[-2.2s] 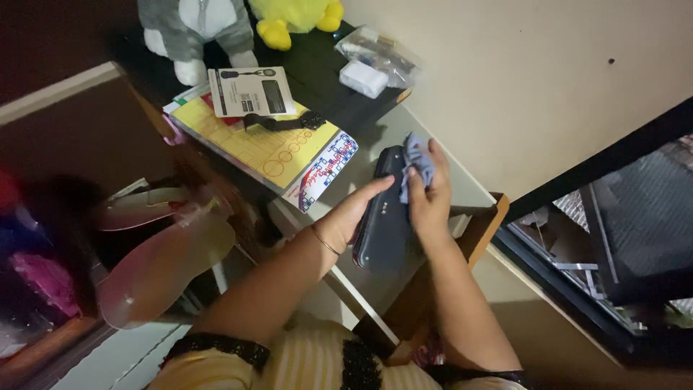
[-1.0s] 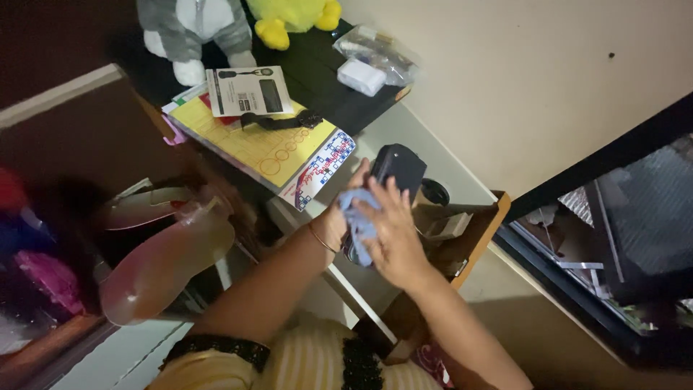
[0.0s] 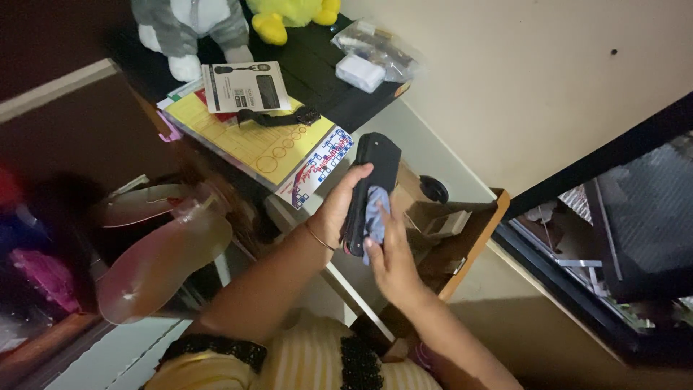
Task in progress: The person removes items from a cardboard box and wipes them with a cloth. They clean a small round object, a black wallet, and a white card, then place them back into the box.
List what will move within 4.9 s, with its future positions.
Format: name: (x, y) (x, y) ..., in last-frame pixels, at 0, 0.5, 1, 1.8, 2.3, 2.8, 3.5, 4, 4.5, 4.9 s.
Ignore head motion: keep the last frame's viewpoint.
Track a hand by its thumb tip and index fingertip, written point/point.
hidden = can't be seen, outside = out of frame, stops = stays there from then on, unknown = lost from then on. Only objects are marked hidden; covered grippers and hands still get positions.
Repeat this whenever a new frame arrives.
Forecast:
black wallet: (370, 193) (380, 199) (380, 211) (372, 193) (374, 213) (372, 196) (385, 214) (396, 224) (395, 191) (404, 177)
light blue cloth: (376, 217) (402, 220) (404, 158) (347, 249) (382, 172) (389, 188) (437, 174) (459, 186) (356, 287) (367, 234)
left hand: (382, 161)/(388, 181) (381, 162)/(398, 180) (389, 149)/(415, 181) (363, 165)/(384, 184) (386, 162)/(397, 179) (385, 158)/(391, 175) (400, 190)/(404, 204) (419, 193)/(405, 177) (373, 161)/(418, 199) (379, 165)/(409, 189)
right hand: (365, 238)/(377, 201) (386, 228)/(407, 205) (398, 171)/(408, 148) (343, 273)/(338, 253) (382, 176)/(374, 171) (380, 202)/(389, 175) (421, 182)/(439, 155) (419, 193)/(438, 180) (357, 289)/(355, 272) (365, 263)/(362, 220)

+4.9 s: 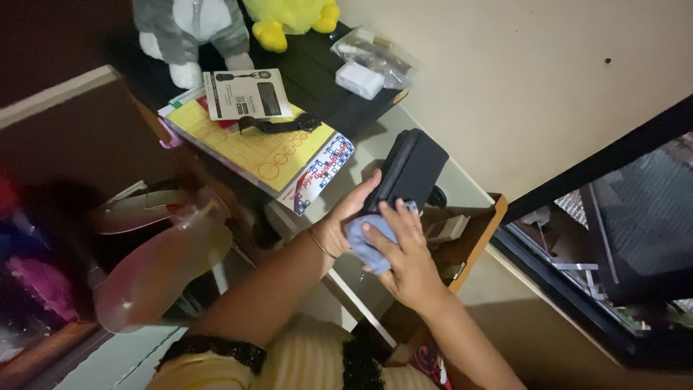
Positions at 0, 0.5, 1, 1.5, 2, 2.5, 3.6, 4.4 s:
black wallet: (407, 182) (394, 211) (394, 205) (402, 179) (388, 212) (391, 185) (437, 179) (417, 196)
light blue cloth: (370, 238) (435, 157) (440, 161) (358, 238) (387, 176) (408, 190) (468, 193) (451, 198)
left hand: (382, 170)/(411, 194) (399, 184)/(412, 204) (394, 181)/(410, 200) (368, 172)/(394, 193) (383, 176)/(409, 199) (391, 178)/(403, 180) (381, 194)/(384, 180) (374, 190)/(377, 182)
right hand: (369, 267)/(366, 224) (428, 162)/(434, 146) (428, 168)/(444, 149) (355, 262)/(350, 222) (388, 187)/(386, 161) (397, 199)/(416, 173) (450, 204)/(464, 191) (443, 212)/(449, 195)

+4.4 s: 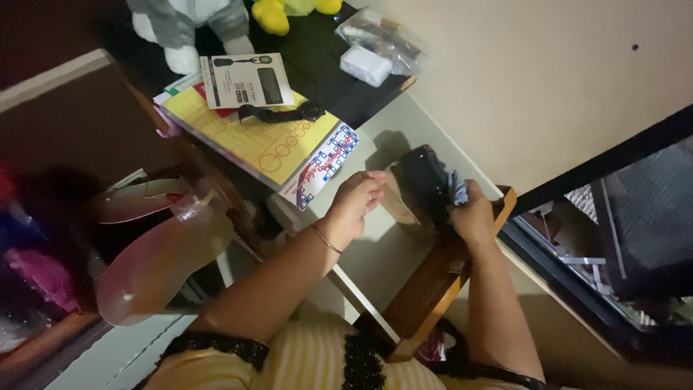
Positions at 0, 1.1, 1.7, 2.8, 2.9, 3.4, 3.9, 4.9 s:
black wallet: (423, 187) (424, 187) (419, 192) (426, 198) (427, 198) (423, 196) (419, 207) (402, 195)
light blue cloth: (458, 190) (456, 181) (438, 185) (458, 214) (457, 214) (456, 208) (455, 209) (465, 212)
left hand: (379, 182)/(382, 174) (382, 215)/(389, 196) (384, 186)/(389, 190) (399, 192)/(415, 163) (399, 193)/(416, 165) (404, 186)/(410, 159) (398, 187)/(401, 186) (399, 223)/(394, 221)
right hand: (450, 204)/(456, 187) (450, 197)/(454, 179) (444, 198)/(445, 184) (470, 219)/(478, 198) (464, 218)/(478, 197) (457, 234)/(472, 228) (447, 241)/(467, 231) (447, 223)/(467, 224)

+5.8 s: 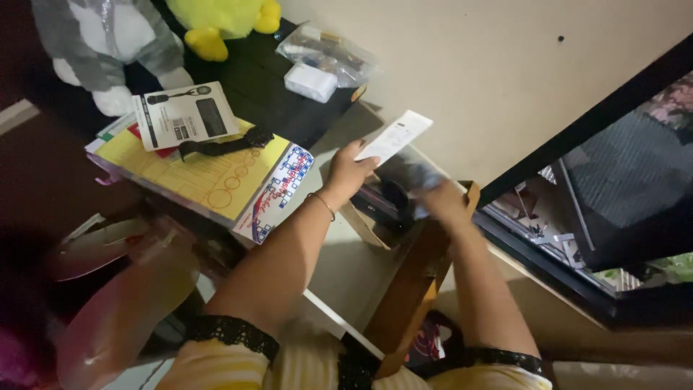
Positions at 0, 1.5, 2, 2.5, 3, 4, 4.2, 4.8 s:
light blue cloth: (424, 184) (391, 190) (394, 190) (395, 188) (422, 179) (410, 243) (410, 243) (383, 201)
long white card: (392, 140) (361, 146) (366, 149) (376, 151) (391, 168) (395, 234) stops
left hand: (380, 157)/(373, 141) (351, 165)/(345, 164) (354, 165)/(348, 164) (363, 167)/(362, 172) (372, 180)/(372, 171) (373, 199)/(377, 200) (362, 198)/(367, 201) (358, 195)/(363, 199)
right hand: (421, 188)/(437, 189) (388, 194)/(405, 190) (400, 189)/(407, 189) (385, 196)/(406, 187) (407, 168)/(426, 150) (415, 242)/(419, 245) (414, 249)/(416, 248) (386, 200)/(375, 191)

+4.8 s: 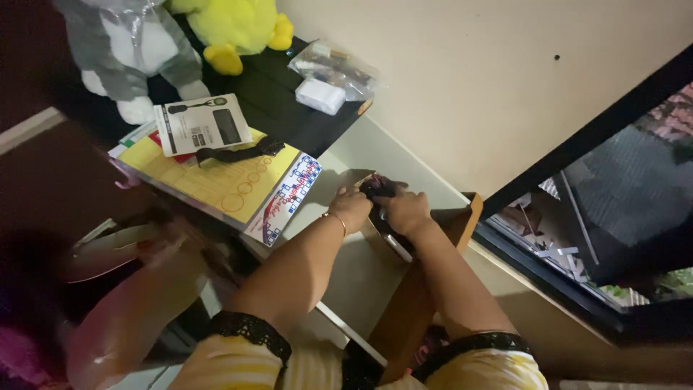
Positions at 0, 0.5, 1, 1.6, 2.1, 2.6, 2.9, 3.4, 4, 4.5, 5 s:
black wallet: (384, 208) (383, 208) (388, 219) (407, 244) stops
light blue cloth: (386, 213) (387, 203) (388, 207) (411, 212) (408, 205) (410, 203) (443, 196) (402, 201) (434, 186) (397, 199) (408, 187)
small white plastic case: (321, 95) (321, 95) (321, 95) (321, 95) (327, 92) (334, 88) (407, 176) (407, 182) (408, 187) (404, 186) (399, 184)
left hand: (362, 207)/(366, 211) (360, 211)/(360, 216) (370, 205)/(374, 208) (410, 190)/(413, 182) (347, 98)/(332, 93) (362, 101)/(341, 73) (402, 149)/(408, 162) (395, 162)/(416, 179) (406, 168)/(417, 172) (398, 165)/(408, 164) (403, 159)/(419, 165)
right hand: (388, 212)/(378, 204) (392, 204)/(389, 200) (391, 210)/(385, 202) (406, 211)/(410, 190) (398, 204)/(408, 189) (405, 197)/(410, 188) (446, 187)/(448, 190) (388, 218)/(389, 185) (426, 187)/(432, 172) (394, 203)/(401, 175) (403, 189)/(420, 161)

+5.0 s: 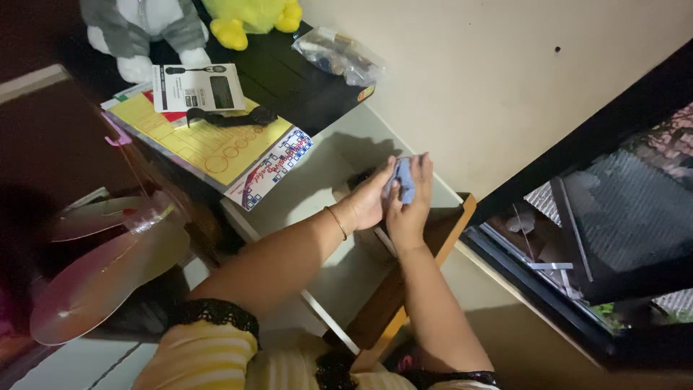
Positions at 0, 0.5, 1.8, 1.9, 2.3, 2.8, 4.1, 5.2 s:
light blue cloth: (403, 180) (419, 185) (419, 182) (405, 186) (396, 185) (439, 181) (448, 186) (417, 184)
small white plastic case: (396, 180) (392, 178) (392, 188) (383, 189) (394, 187) (410, 184) (422, 191) (402, 186)
left hand: (400, 152)/(415, 160) (391, 151)/(395, 159) (400, 160)/(407, 167) (394, 160)/(403, 166) (399, 164)/(403, 164) (408, 199)/(412, 162) (411, 202)/(423, 182) (427, 216)/(406, 144)
right hand: (397, 182)/(416, 155) (406, 182)/(420, 172) (405, 184)/(423, 164) (392, 191)/(411, 163) (391, 193)/(401, 157) (427, 171)/(435, 166) (443, 173)/(443, 168) (407, 168)/(408, 163)

